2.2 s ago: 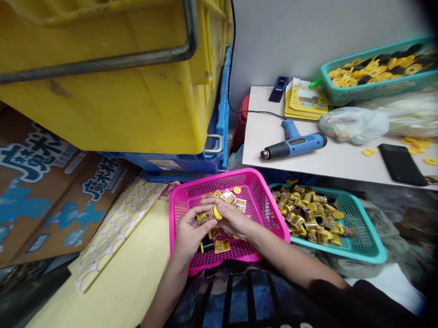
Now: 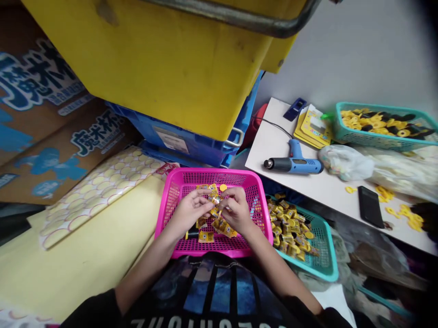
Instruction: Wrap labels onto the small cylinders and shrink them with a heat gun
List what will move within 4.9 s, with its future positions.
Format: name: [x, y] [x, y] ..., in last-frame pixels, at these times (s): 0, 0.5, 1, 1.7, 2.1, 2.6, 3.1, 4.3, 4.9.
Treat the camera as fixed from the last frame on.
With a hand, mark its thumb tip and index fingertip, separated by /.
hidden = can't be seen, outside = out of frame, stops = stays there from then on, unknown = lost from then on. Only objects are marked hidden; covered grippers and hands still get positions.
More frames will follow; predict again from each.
black cylinder with yellow cap: hidden hidden hidden [177, 216] [201, 185] [213, 197] [212, 202] [277, 214] hidden
yellow label sleeve: [216, 200] [212, 194] [205, 194] [171, 190] [184, 195] [197, 200] [197, 203] [253, 206] hidden
left hand: [214, 204]/[211, 194] [214, 200]/[210, 187] [209, 204]/[201, 183] [166, 190]/[167, 186] [181, 195]/[181, 191] [196, 198]/[195, 193] [212, 205]/[208, 196] [238, 222]/[239, 199] [204, 197]/[207, 191]
right hand: [219, 205]/[218, 211] [214, 200]/[216, 204] [207, 194]/[212, 185] [179, 219]/[175, 209] [206, 192]/[207, 182] [207, 206]/[212, 190] [215, 193]/[197, 193] [265, 215]/[262, 205] [229, 206]/[228, 206]

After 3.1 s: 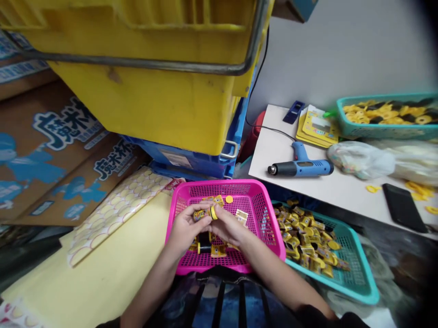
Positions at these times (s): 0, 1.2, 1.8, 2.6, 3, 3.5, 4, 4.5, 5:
black cylinder with yellow cap: [207, 213] [262, 218] hidden hidden hidden hidden hidden hidden hidden
yellow label sleeve: [199, 215] [255, 215] hidden hidden hidden hidden hidden hidden hidden
black cylinder with yellow cap: [187, 243] [187, 243] [187, 243] [187, 243] [187, 243] [187, 243] [191, 222] [201, 206] [201, 209]
yellow label sleeve: hidden hidden [218, 203] [208, 203] [199, 204] [195, 206] [179, 207] [188, 213] [193, 212]
left hand: [212, 217]/[209, 208] [241, 233]/[240, 209] [206, 209]/[209, 203] [193, 205]/[194, 204] [201, 206]/[198, 195] [202, 207]/[199, 196] [180, 205]/[183, 203] [191, 211]/[196, 208] [196, 209]/[201, 201]
right hand: [215, 205]/[200, 206] [267, 223]/[265, 213] [234, 216]/[234, 216] [208, 205]/[210, 203] [204, 209]/[202, 201] [203, 196]/[208, 206] [195, 228]/[194, 219] [210, 208]/[208, 199] [205, 216]/[206, 202]

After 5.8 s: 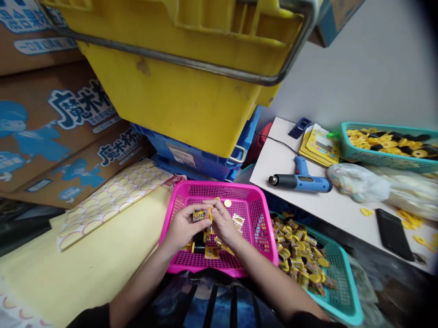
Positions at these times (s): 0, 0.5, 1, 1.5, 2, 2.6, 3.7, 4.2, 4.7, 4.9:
black cylinder with yellow cap: [205, 214] [251, 221] hidden hidden hidden hidden hidden hidden hidden hidden
yellow label sleeve: [198, 216] [253, 224] hidden hidden hidden hidden hidden hidden hidden hidden
yellow label sleeve: hidden hidden [240, 222] [237, 215] [223, 218] [219, 209] [202, 204] [204, 201] stops
left hand: [211, 221]/[209, 208] [231, 229]/[227, 204] [210, 209]/[208, 202] [205, 211]/[207, 205] [220, 218]/[218, 205] [217, 210]/[212, 201] [203, 208]/[199, 196] [206, 207]/[200, 193] stops
right hand: [209, 210]/[202, 205] [252, 233]/[251, 214] [252, 225]/[249, 218] [241, 215]/[241, 217] [226, 224]/[224, 232] [219, 215]/[220, 212] [207, 205]/[208, 205] [209, 201]/[211, 202] [209, 198]/[210, 205] [211, 197]/[211, 205]

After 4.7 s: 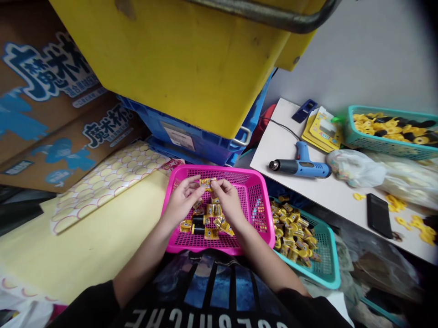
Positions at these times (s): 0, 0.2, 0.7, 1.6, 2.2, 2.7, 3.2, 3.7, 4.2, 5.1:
black cylinder with yellow cap: [198, 220] [198, 220] [198, 220] [198, 220] [218, 188] [219, 190] [224, 196] [233, 198] [250, 188] [253, 202]
yellow label sleeve: [206, 184] [207, 184] [205, 186] [201, 189] [194, 188] [205, 189] [210, 194] [223, 194] [240, 181] [245, 201]
left hand: [205, 189]/[200, 176] [205, 191]/[200, 175] [203, 188]/[196, 171] [197, 187]/[196, 183] [188, 187]/[189, 187] [201, 189]/[199, 189] [206, 190]/[204, 185] [221, 190]/[217, 187] [243, 188]/[233, 172] [254, 209]/[243, 195]
right hand: [211, 183]/[211, 189] [212, 182]/[212, 189] [209, 183]/[210, 190] [208, 187]/[208, 200] [221, 193]/[220, 185] [225, 189]/[221, 187] [228, 189]/[225, 196] [239, 187]/[233, 198] [254, 193]/[249, 184] [264, 203]/[243, 192]

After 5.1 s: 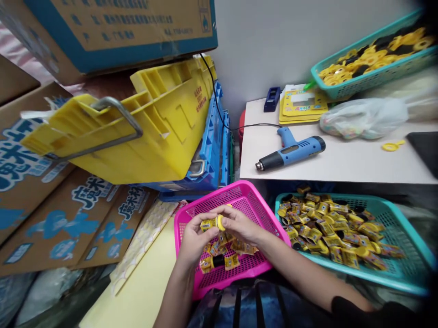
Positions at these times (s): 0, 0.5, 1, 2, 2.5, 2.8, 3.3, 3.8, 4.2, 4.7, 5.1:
black cylinder with yellow cap: [215, 222] [189, 239] [179, 242] hidden hidden hidden hidden hidden hidden hidden hidden
yellow label sleeve: [207, 224] [185, 238] [178, 241] hidden hidden hidden hidden hidden hidden hidden hidden
black cylinder with yellow cap: [218, 261] [218, 261] [218, 261] [218, 261] [218, 261] [215, 253] [210, 240] [195, 250] stops
yellow label sleeve: hidden hidden hidden [251, 239] [251, 239] [251, 239] [250, 238] [248, 238] [211, 226] [204, 220] [202, 218]
pink plastic basket: [229, 237] [229, 237] [229, 237] [229, 237] [218, 234] stops
left hand: [218, 228]/[213, 217] [192, 245]/[196, 227] [184, 247]/[189, 230] [177, 228]/[179, 221] [177, 225]/[172, 211] [205, 255]/[211, 248] [207, 245]/[211, 235] [187, 231]/[193, 226] [197, 233]/[200, 220] [194, 231]/[195, 213] [189, 230]/[191, 212]
right hand: [219, 221]/[211, 216] [204, 223]/[197, 226] [183, 242]/[188, 231] unknown

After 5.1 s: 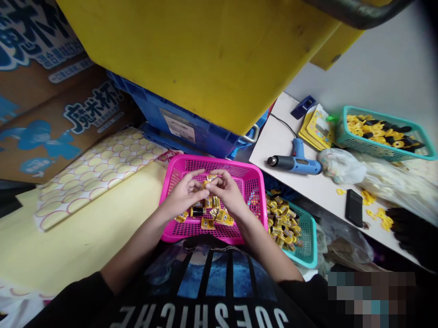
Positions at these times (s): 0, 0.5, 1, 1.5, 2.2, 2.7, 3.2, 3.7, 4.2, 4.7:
black cylinder with yellow cap: [196, 211] [196, 213] [210, 182] [205, 184] [209, 193] [217, 201] [219, 206] [222, 201] [323, 219] hidden
yellow label sleeve: [210, 182] [191, 182] [193, 185] [194, 184] [197, 195] [203, 201] [204, 203] [205, 201] [305, 217] hidden
left hand: [208, 192]/[205, 172] [188, 178]/[188, 174] [190, 178]/[193, 174] [198, 188]/[197, 177] [210, 199]/[207, 189] [218, 209]/[218, 195] [221, 209]/[219, 201] [223, 205]/[220, 195] [213, 186]/[208, 172] [180, 187]/[174, 178]
right hand: [205, 185]/[211, 175] [196, 214]/[188, 205] [213, 187]/[217, 179] [203, 193]/[208, 182] [213, 188]/[206, 184] [224, 200]/[211, 191] [225, 200]/[213, 188] [235, 192]/[211, 188] [315, 222]/[313, 209] [241, 195]/[240, 184]

